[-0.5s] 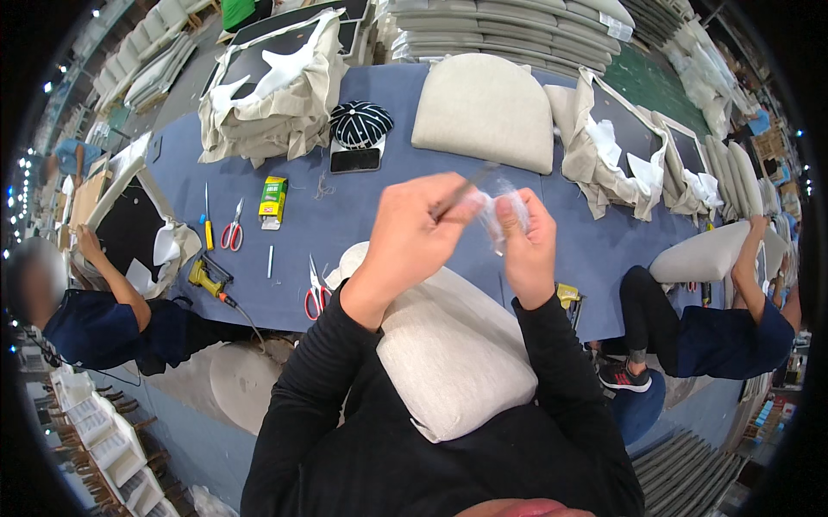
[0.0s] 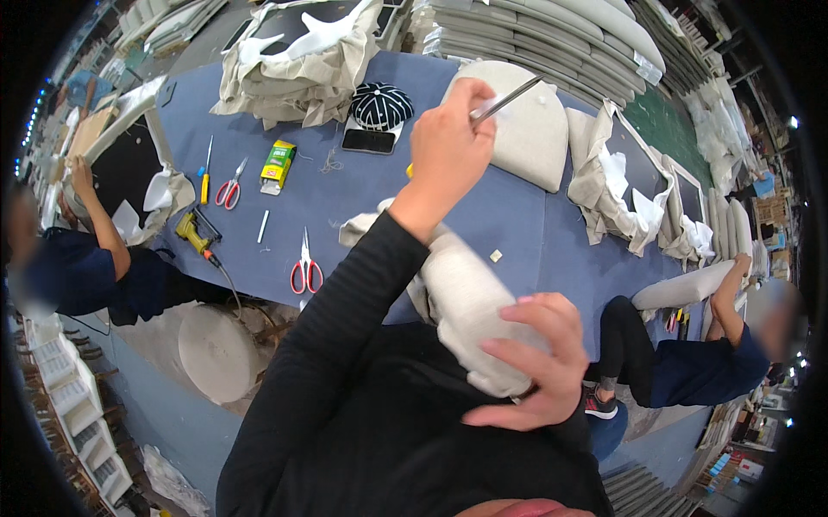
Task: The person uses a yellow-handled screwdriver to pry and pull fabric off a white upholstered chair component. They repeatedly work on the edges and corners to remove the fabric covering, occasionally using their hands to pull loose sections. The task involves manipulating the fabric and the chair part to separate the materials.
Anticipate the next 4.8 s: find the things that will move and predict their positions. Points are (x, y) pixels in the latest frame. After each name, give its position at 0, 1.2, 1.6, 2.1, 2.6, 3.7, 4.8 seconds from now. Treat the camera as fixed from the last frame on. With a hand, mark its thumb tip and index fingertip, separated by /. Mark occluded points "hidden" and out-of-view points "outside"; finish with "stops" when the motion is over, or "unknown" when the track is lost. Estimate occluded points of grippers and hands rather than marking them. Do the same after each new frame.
cream upholstered chair component: (463, 308) (507, 265) (510, 277) (495, 288) (488, 262) (488, 262) (472, 323)
yellow-handled screwdriver: (498, 105) (475, 263) (471, 270) (516, 261) (509, 262) (514, 266) hidden
white stuffing wad: hidden (511, 272) (513, 290) hidden hidden hidden hidden
left hand: (487, 114)/(480, 89) (495, 269)/(490, 257) (493, 282)/(493, 269) (503, 271)/(495, 244) (484, 277)/(492, 262) (492, 279)/(488, 274) (443, 367)/(451, 354)
right hand: (485, 388)/(510, 343) (576, 279)/(599, 253) (574, 278)/(586, 274) (551, 265)/(561, 259) (568, 241)/(574, 241) (584, 241)/(582, 235) (494, 403)/(510, 316)

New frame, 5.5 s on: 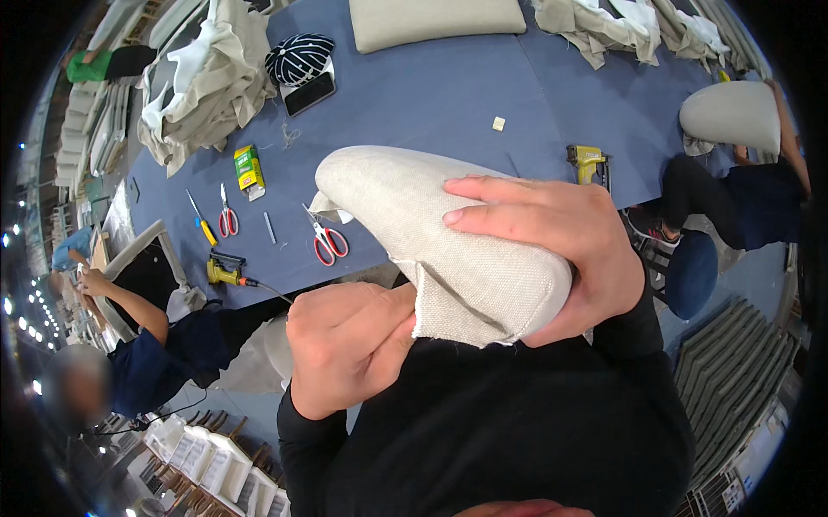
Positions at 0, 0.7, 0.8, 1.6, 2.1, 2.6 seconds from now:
cream upholstered chair component: (446, 243) (432, 238) (429, 240) (457, 236) (488, 229) (400, 269)
yellow-handled screwdriver: hidden hidden hidden (355, 201) (489, 199) (296, 193)
left hand: (412, 309)/(413, 294) (415, 309)/(417, 294) (416, 308)/(415, 293) (396, 231)/(366, 186) (500, 269)/(476, 106) (382, 250)/(375, 133)
right hand: (513, 322)/(464, 220) (507, 317)/(453, 203) (508, 314)/(451, 202) (511, 290)/(485, 152) (519, 269)/(488, 128) (500, 192)/(431, 76)

